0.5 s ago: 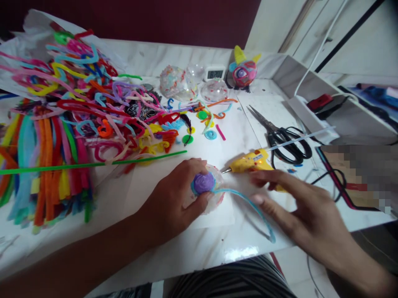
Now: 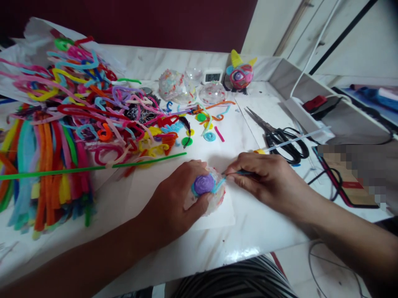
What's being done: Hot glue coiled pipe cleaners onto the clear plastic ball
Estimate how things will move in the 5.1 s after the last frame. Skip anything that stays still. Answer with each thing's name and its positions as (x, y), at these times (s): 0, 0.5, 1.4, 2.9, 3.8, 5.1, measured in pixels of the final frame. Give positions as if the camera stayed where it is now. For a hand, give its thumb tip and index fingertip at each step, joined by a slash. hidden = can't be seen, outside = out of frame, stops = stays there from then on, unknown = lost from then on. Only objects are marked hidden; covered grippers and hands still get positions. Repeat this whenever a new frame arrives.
clear plastic ball with purple coil: (206, 189) (207, 190) (207, 189) (199, 194) (196, 200) (198, 196)
light blue pipe cleaner: (220, 183) (214, 181) (214, 181) (208, 193) (203, 190) (205, 190)
left hand: (206, 193)/(212, 176) (206, 192)/(211, 178) (206, 193)/(210, 180) (201, 218)/(198, 169) (205, 210)/(216, 179) (197, 202)/(205, 182)
right hand: (231, 177)/(226, 179) (216, 171)/(214, 174) (209, 167)/(209, 176) (217, 179)/(212, 187) (210, 200)/(208, 205) (209, 188)/(208, 184)

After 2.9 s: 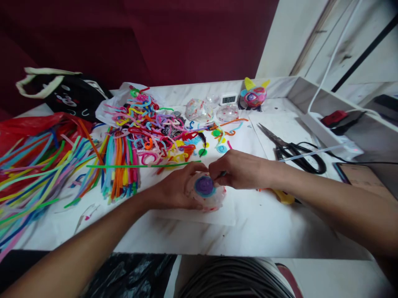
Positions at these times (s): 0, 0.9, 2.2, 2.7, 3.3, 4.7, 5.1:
left hand: (205, 209)/(207, 172) (207, 201)/(218, 180) (204, 196)/(211, 182) (206, 198)/(206, 174) (206, 218)/(212, 180) (209, 200)/(214, 185) (208, 200)/(213, 183)
right hand: (220, 181)/(216, 186) (212, 195)/(211, 199) (212, 185)/(212, 182) (215, 186)/(210, 184) (218, 195)/(216, 196) (217, 192)/(216, 192) (217, 191)/(217, 190)

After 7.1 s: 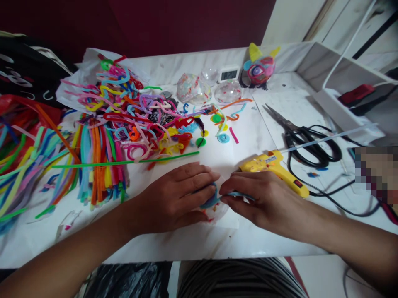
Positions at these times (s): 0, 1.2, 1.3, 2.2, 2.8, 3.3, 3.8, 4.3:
light blue pipe cleaner: (216, 199) (217, 191) (217, 191) (216, 192) (214, 192) stops
left hand: (209, 217)/(217, 192) (200, 210)/(213, 205) (200, 210)/(213, 205) (209, 213)/(208, 190) (202, 222)/(209, 185) (203, 215)/(211, 197) (200, 215)/(213, 200) (199, 215)/(213, 201)
right hand: (226, 199)/(223, 200) (224, 187)/(223, 189) (223, 187)/(222, 188) (222, 186)/(222, 185) (224, 194)/(225, 195) (221, 195)/(223, 195) (223, 191)/(224, 197) (223, 185)/(222, 193)

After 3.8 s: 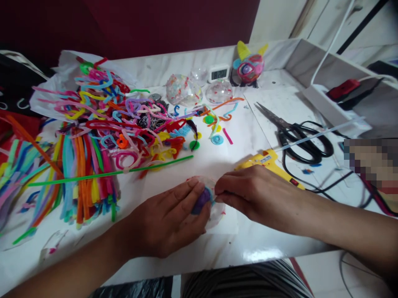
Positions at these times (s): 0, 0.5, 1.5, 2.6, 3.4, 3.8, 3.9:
light blue pipe cleaner: (211, 196) (211, 196) (211, 197) (210, 194) (211, 189) (216, 185) (217, 184)
left hand: (198, 224)/(210, 208) (197, 224)/(210, 209) (196, 223)/(209, 210) (205, 224)/(210, 207) (205, 222)/(211, 203) (203, 220)/(211, 203) (202, 219)/(212, 202)
right hand: (220, 197)/(221, 203) (220, 191)/(219, 200) (216, 189)/(212, 194) (217, 188)/(216, 191) (217, 184)/(214, 183) (270, 164)/(265, 162) (270, 171)/(273, 163)

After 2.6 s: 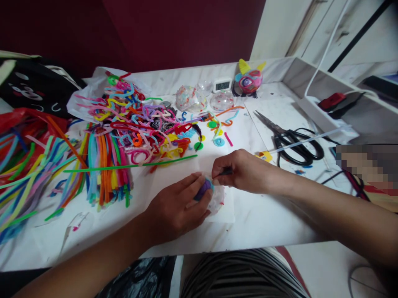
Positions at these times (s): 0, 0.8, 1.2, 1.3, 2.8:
yellow hot glue gun: (264, 157) (264, 157) (257, 162) (257, 162) hidden
light blue pipe cleaner: (211, 185) (212, 181) (217, 179) (218, 178) (215, 189)
right hand: (217, 181)/(216, 183) (217, 177)/(215, 176) (263, 161)/(260, 160) (265, 168)/(268, 163) unknown

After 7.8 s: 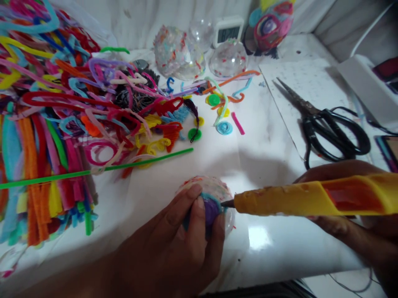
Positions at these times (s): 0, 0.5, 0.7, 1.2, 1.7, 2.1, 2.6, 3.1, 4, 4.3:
yellow hot glue gun: hidden (286, 142) (279, 142) (274, 144) stops
clear plastic ball with purple coil: (207, 211) (208, 209) (206, 206) (208, 209) (209, 208) (208, 208) (206, 219) (209, 221) stops
light blue pipe cleaner: (218, 204) (225, 202) (226, 197) (227, 210) (218, 201) (216, 202) (218, 208) (221, 209) (224, 209) (221, 205)
left hand: (201, 245)/(221, 230) (204, 237)/(219, 223) (203, 232)/(216, 225) (205, 230)/(220, 221) (204, 231)/(218, 220) (203, 232)/(218, 223) (222, 247)/(192, 195) (204, 256)/(211, 196) (217, 225)/(214, 198) (216, 226)/(214, 196)

